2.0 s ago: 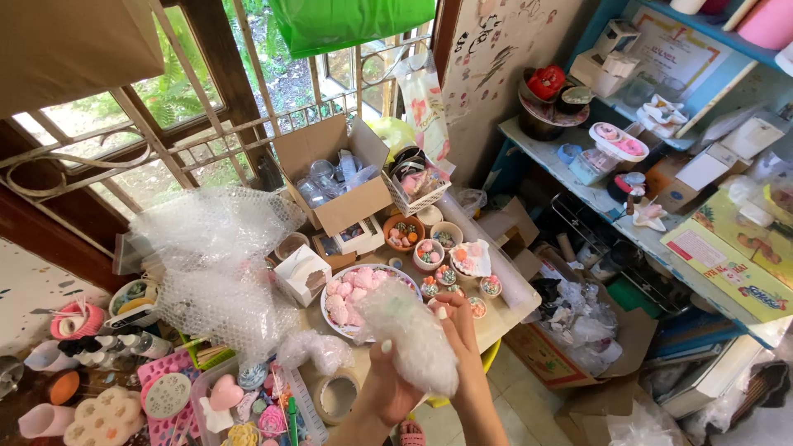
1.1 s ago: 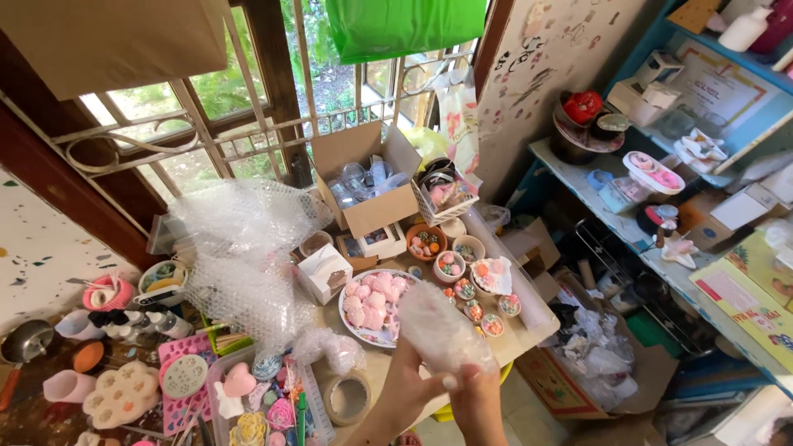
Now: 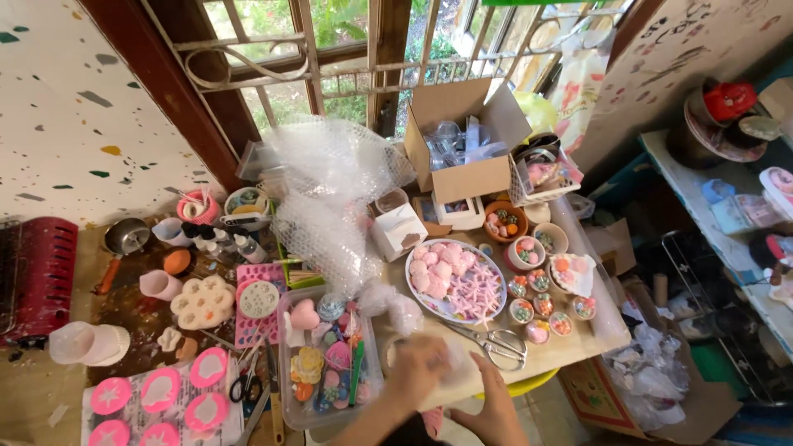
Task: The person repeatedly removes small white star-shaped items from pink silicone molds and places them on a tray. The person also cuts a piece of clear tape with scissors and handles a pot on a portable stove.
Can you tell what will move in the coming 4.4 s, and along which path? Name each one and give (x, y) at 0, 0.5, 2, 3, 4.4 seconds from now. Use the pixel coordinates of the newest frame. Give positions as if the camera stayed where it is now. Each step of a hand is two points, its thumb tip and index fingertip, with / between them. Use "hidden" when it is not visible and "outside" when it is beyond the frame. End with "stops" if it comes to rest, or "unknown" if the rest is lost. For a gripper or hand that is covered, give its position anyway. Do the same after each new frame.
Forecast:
bubble-wrapped bundle: (446, 361) hidden (386, 269) stops
roll of clear tape: (394, 356) (394, 356) (476, 374) outside outside
left hand: (447, 366)/(441, 357) (372, 267)/(367, 256) (494, 405)/(478, 367) outside outside

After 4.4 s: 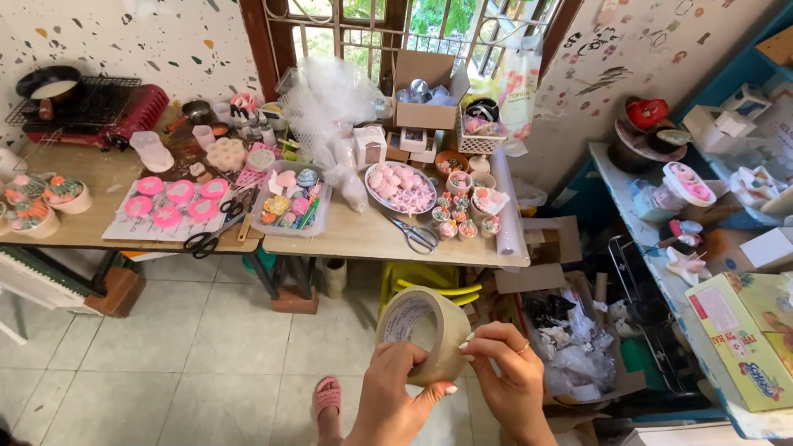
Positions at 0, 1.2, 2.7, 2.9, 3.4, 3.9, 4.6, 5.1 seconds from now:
roll of clear tape: (424, 334) (350, 187) (353, 219) (360, 249) (349, 324) (341, 333) (339, 345) (338, 332)
silver metal scissors: (413, 234) (413, 234) (413, 234) (413, 234) (413, 234) (413, 234) (419, 240) (386, 286)
left hand: (454, 388)/(421, 364) (366, 220)/(349, 202) (359, 229)/(353, 227) (357, 250)/(353, 251) (353, 317)/(345, 326) (345, 322)/(339, 336) (345, 330)/(343, 325) (344, 321)/(348, 319)
right hand: (466, 350)/(468, 345) (382, 203)/(383, 199) (382, 193)/(375, 183) (385, 197)/(381, 188) (363, 244)/(363, 242) (350, 254)/(348, 250) (438, 257)/(437, 247) (390, 301)/(396, 299)

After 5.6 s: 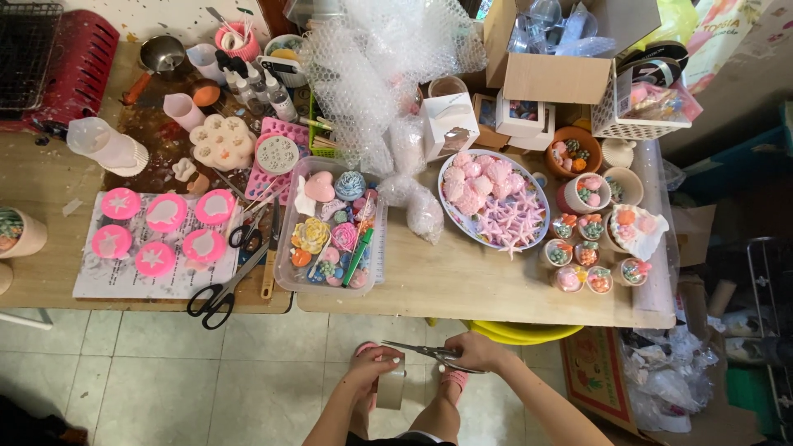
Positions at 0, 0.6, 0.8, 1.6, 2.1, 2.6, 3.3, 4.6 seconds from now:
roll of clear tape: (392, 382) (366, 403) (390, 396) (418, 365) (425, 367) (426, 380) (421, 385) (423, 385)
silver metal scissors: (440, 354) (484, 326) (503, 290) (505, 271) (505, 271) (505, 271) (505, 271) (476, 356)
left hand: (397, 363)/(401, 357) (377, 391)/(381, 382) (394, 389)/(403, 371) (424, 365)/(429, 333) (427, 376)/(410, 328) (435, 373)/(417, 343) (430, 369)/(416, 351) (435, 369)/(431, 361)
right hand: (447, 362)/(450, 356) (488, 342)/(496, 329) (506, 307)/(520, 299) (431, 337)/(431, 323) (451, 348)/(452, 341) (449, 320)/(452, 313) (445, 290)/(455, 274) (483, 374)/(489, 362)

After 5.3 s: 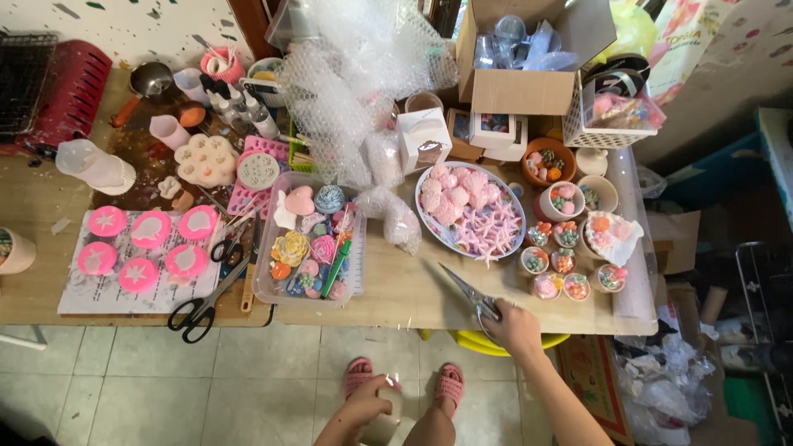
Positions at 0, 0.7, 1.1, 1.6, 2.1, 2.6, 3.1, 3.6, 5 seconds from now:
roll of clear tape: (382, 415) (417, 385) (437, 375) (437, 388) (421, 403) (427, 402) (428, 396) (426, 399) (409, 401)
silver metal scissors: (481, 304) (490, 282) (490, 282) (490, 282) (490, 282) (490, 282) (494, 306) (483, 369) (488, 366)
left hand: (389, 410)/(396, 391) (423, 381)/(432, 352) (441, 407)/(421, 341) (439, 385)/(417, 350) (431, 387)/(415, 367) (435, 382)/(423, 365) (436, 382)/(439, 367) (435, 383)/(440, 369) (422, 392)/(430, 375)
right hand: (481, 320)/(494, 311) (464, 315)/(465, 300) (456, 344)/(458, 338) (464, 336)/(465, 331) (446, 304)/(450, 299) (468, 294)/(473, 284) (507, 325)/(513, 308) (486, 383)/(492, 376) (498, 389)/(505, 379)

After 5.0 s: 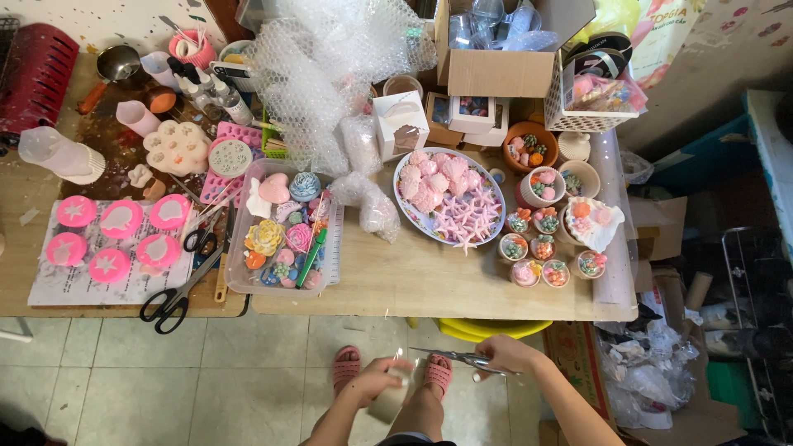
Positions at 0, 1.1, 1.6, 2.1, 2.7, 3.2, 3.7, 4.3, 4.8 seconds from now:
roll of clear tape: (389, 394) (436, 382) (438, 381) (435, 383) (432, 381) (431, 383) (398, 398) (460, 384) (467, 378)
silver metal scissors: (467, 358) (473, 332) (471, 297) (445, 277) (514, 366) (490, 360) (498, 374) (504, 355) (512, 355)
left hand: (402, 384)/(411, 368) (435, 415)/(426, 349) (443, 391)/(427, 346) (439, 377)/(421, 345) (433, 363)/(433, 353) (432, 364)/(433, 354) (411, 386)/(412, 368) (466, 390)/(472, 353) (472, 383)/(451, 327)
right hand: (476, 381)/(484, 371) (462, 354)/(474, 345) (467, 314)/(479, 305) (450, 292)/(456, 281) (513, 380)/(515, 365) (494, 378)/(498, 367) (495, 398)/(509, 383) (486, 368)/(494, 367) (492, 360)/(500, 357)

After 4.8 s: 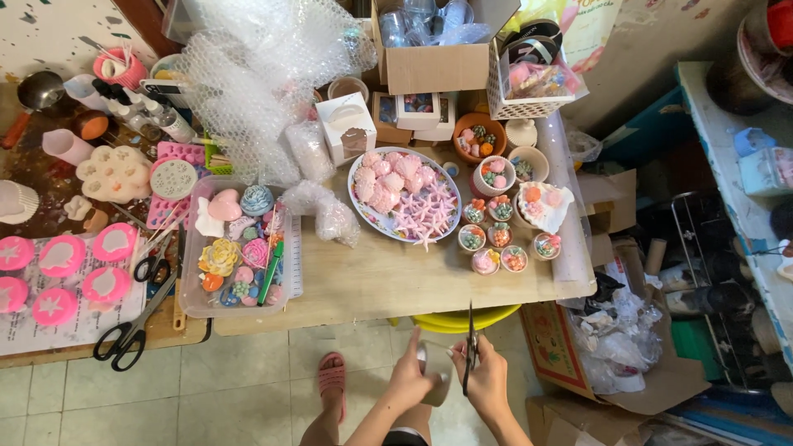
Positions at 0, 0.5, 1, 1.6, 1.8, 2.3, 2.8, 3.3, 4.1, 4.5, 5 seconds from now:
roll of clear tape: (434, 374) (438, 384) (438, 376) (437, 380) (437, 378) (434, 379) (402, 410) (411, 393) (477, 376) (477, 371) (475, 390)
silver metal scissors: (471, 347) (483, 340) (436, 280) (463, 315) (512, 351) (483, 349) (507, 345) (411, 260) (424, 262) stops
left hand: (439, 378)/(416, 325) (443, 368)/(426, 343) (440, 364)/(430, 347) (440, 361)/(434, 349) (441, 359)/(436, 351) (438, 360)/(436, 351) (421, 389)/(416, 376) (415, 395)/(417, 367) (484, 388)/(457, 331) (488, 371)/(458, 334) (481, 373)/(457, 348)
right hand: (454, 354)/(461, 350) (468, 333)/(478, 328) (447, 293)/(451, 287) (466, 336)/(475, 319) (506, 361)/(510, 353) (488, 368)/(488, 355) (506, 363)/(509, 352) (422, 277)/(426, 260) (482, 347)/(482, 344) (513, 345)/(513, 341) (494, 307)/(495, 301)

